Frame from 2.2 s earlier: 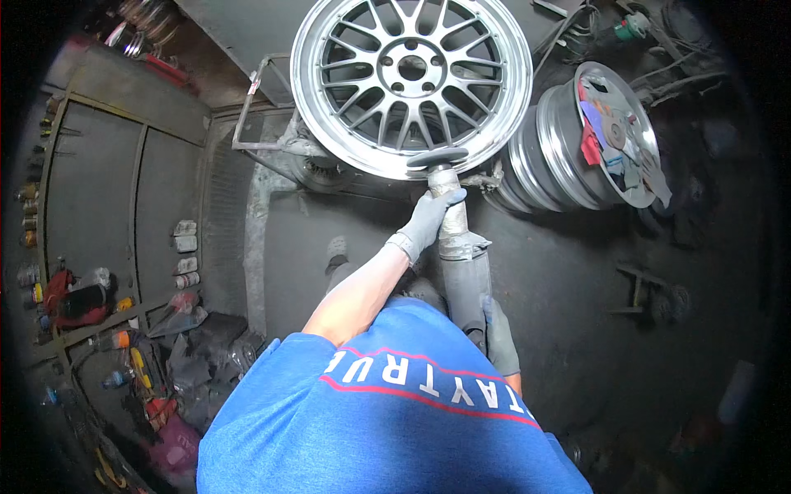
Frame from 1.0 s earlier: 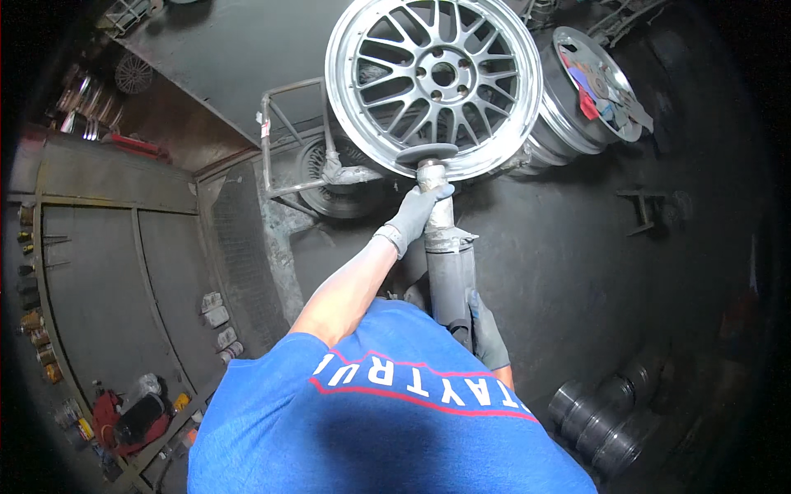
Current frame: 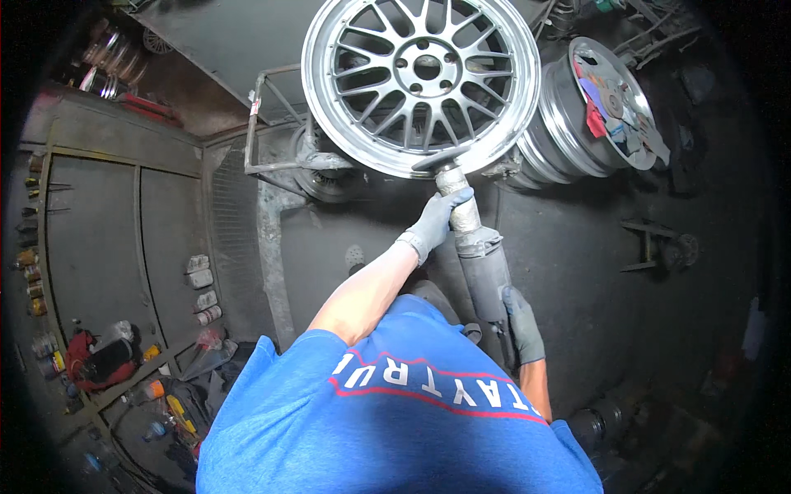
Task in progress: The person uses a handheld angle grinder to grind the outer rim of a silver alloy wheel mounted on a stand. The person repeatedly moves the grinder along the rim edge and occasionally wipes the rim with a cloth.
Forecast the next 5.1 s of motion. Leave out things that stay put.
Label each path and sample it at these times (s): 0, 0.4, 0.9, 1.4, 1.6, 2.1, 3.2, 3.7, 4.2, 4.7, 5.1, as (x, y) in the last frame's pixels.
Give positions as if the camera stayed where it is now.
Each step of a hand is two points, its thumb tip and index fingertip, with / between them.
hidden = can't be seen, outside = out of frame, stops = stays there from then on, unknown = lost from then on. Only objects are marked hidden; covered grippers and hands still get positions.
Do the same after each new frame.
gray handheld grinder: (477, 245) (415, 237) (473, 249) (467, 242) (431, 237) (468, 247) (472, 247) (433, 241) (448, 252) (429, 240) (490, 249)
left hand: (468, 191)/(466, 189) (417, 181)/(414, 178) (467, 194)/(463, 191) (453, 190)/(451, 187) (419, 182)/(416, 177) (459, 195)/(455, 190) (471, 193)/(466, 191) (436, 187)/(429, 183) (452, 196)/(446, 192) (417, 182)/(414, 179) (480, 195)/(474, 192)
right hand: (506, 290)/(496, 291) (442, 289)/(424, 287) (501, 297)/(491, 295) (500, 287)/(491, 287) (467, 282)/(457, 280) (500, 293)/(491, 290) (504, 294)/(487, 295) (463, 294)/(441, 294) (472, 302)/(456, 300) (463, 288)/(452, 285) (522, 292)/(510, 291)

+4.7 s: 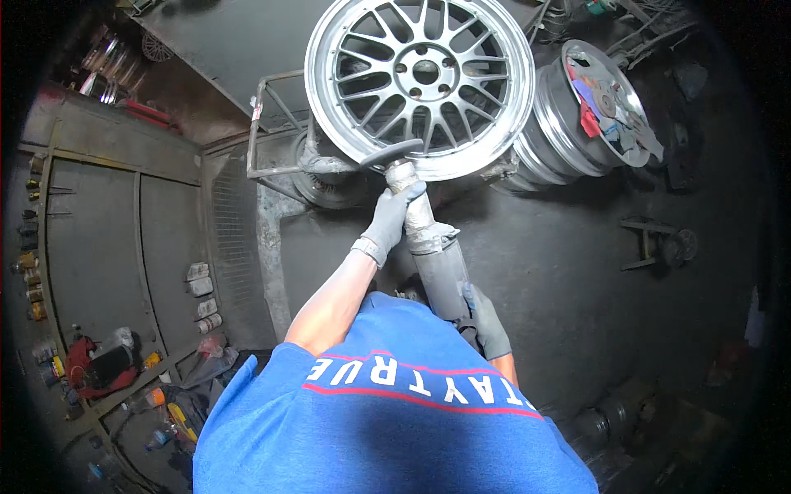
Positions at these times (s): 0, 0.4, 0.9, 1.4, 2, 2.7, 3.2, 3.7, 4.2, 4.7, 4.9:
gray handheld grinder: (431, 241) (491, 248) (415, 235) (384, 263) (369, 278) (417, 255) (498, 250) (439, 240) (477, 248) (464, 248) (438, 238)
left hand: (419, 184)/(415, 182) (480, 195)/(473, 193) (396, 182)/(392, 183) (345, 241)/(341, 234) (328, 259)/(323, 249) (402, 214)/(401, 212) (492, 199)/(487, 197) (424, 186)/(421, 185) (465, 197)/(462, 195) (450, 200)/(449, 198) (418, 190)/(420, 187)
right hand: (466, 287)/(455, 286) (524, 289)/(512, 289) (456, 271)/(454, 264) (526, 109)/(538, 112) (517, 96)/(528, 106) (443, 294)/(444, 269) (522, 293)/(520, 283) (472, 282)/(468, 270) (507, 290)/(504, 280) (494, 289)/(494, 277) (470, 278)/(470, 263)

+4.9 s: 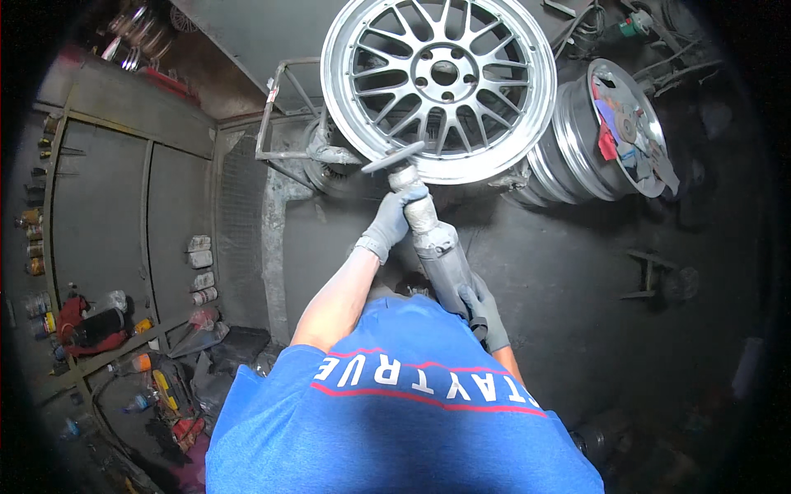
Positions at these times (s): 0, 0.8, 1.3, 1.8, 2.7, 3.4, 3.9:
gray handheld grinder: (435, 242) (476, 255) (411, 249) (427, 252) (437, 251) (426, 259) (399, 231)
left hand: (421, 192)/(423, 189) (479, 200)/(478, 201) (430, 193)/(429, 193) (440, 199)/(440, 200) (440, 196)/(441, 196) (443, 206)/(444, 207) (405, 172)/(406, 176)
right hand: (462, 287)/(465, 272) (495, 310)/(490, 302) (416, 309)/(412, 303) (435, 311)/(433, 303) (451, 309)/(452, 299) (429, 323)/(432, 312) (410, 293)/(415, 282)

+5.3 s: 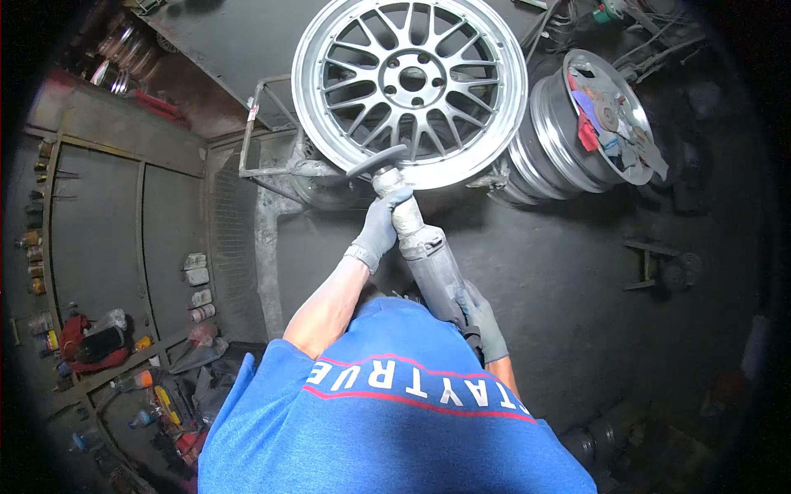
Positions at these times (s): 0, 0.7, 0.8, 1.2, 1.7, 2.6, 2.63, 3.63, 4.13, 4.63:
gray handheld grinder: (423, 243) (504, 241) (491, 247) (425, 257) (509, 243) (471, 246) (477, 245) (459, 242) (518, 235) (460, 238)
left hand: (405, 193)/(406, 188) (485, 190)/(492, 191) (473, 196)/(480, 197) (424, 203)/(420, 198) (493, 194)/(491, 189) (451, 202)/(446, 197) (457, 201)/(454, 196) (432, 199)/(430, 195) (500, 184)/(493, 182) (439, 190)/(431, 187)
right hand: (458, 291)/(457, 281) (538, 286)/(537, 277) (522, 294)/(522, 283) (450, 309)/(444, 301) (540, 287)/(538, 275) (510, 287)/(506, 275) (516, 285)/(512, 274) (504, 275)/(497, 266) (557, 275)/(545, 273) (510, 273)/(499, 272)

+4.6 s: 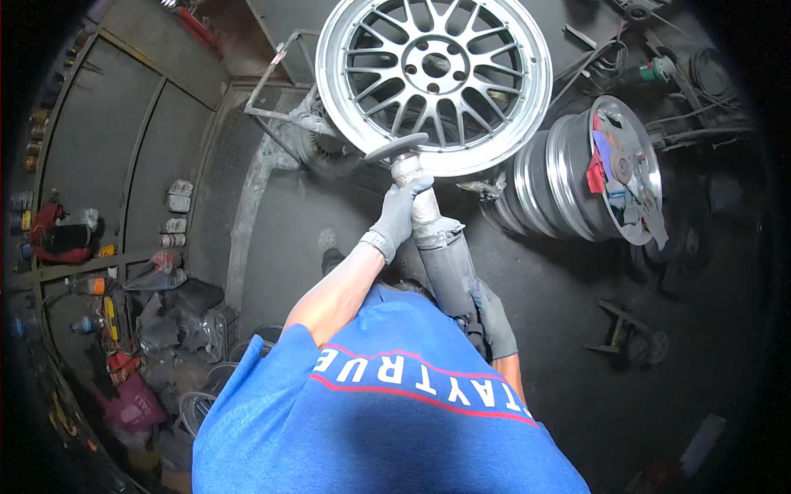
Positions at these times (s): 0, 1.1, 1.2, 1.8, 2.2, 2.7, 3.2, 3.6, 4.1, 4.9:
gray handheld grinder: (436, 235) (403, 219) (411, 227) (419, 245) (359, 202) (330, 206) (344, 209) (344, 210) (332, 221) (458, 251)
left hand: (430, 180)/(424, 176) (387, 165)/(389, 163) (396, 169)/(397, 168) (430, 192)/(425, 187) (363, 162)/(367, 149) (306, 157)/(310, 155) (301, 178)/(304, 174) (303, 175)/(308, 170) (309, 175)/(312, 171) (462, 192)/(461, 192)
right hand: (477, 285)/(466, 282) (445, 266)/(440, 259) (451, 274)/(445, 267) (439, 303)/(429, 298) (376, 261)/(384, 253) (391, 241)/(395, 239) (538, 80)/(554, 89) (530, 106)/(540, 117) (367, 255)/(381, 244) (477, 301)/(468, 298)

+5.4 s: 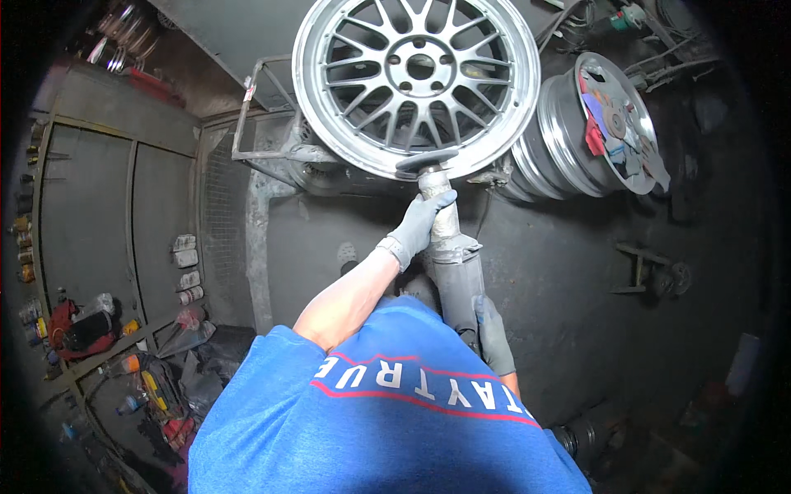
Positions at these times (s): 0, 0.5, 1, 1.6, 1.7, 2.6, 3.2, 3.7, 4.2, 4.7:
gray handheld grinder: (454, 251) (412, 241) (498, 246) (433, 235) (438, 236) (426, 237) (465, 261) (447, 271) (393, 265) (471, 269)
left hand: (452, 194)/(447, 191) (410, 180)/(403, 176) (485, 191)/(480, 187) (408, 182)/(404, 177) (413, 182)/(410, 178) (398, 189)/(397, 181) (454, 212)/(450, 205) (452, 219)/(448, 211) (405, 215)/(400, 206) (473, 220)/(469, 214)
right hand: (482, 299)/(470, 298) (442, 292)/(431, 290) (527, 291)/(521, 284) (474, 272)/(471, 264) (479, 273)/(474, 265) (463, 274)/(464, 262) (491, 299)/(492, 287) (460, 318)/(464, 307) (410, 312)/(401, 305) (491, 307)/(483, 301)

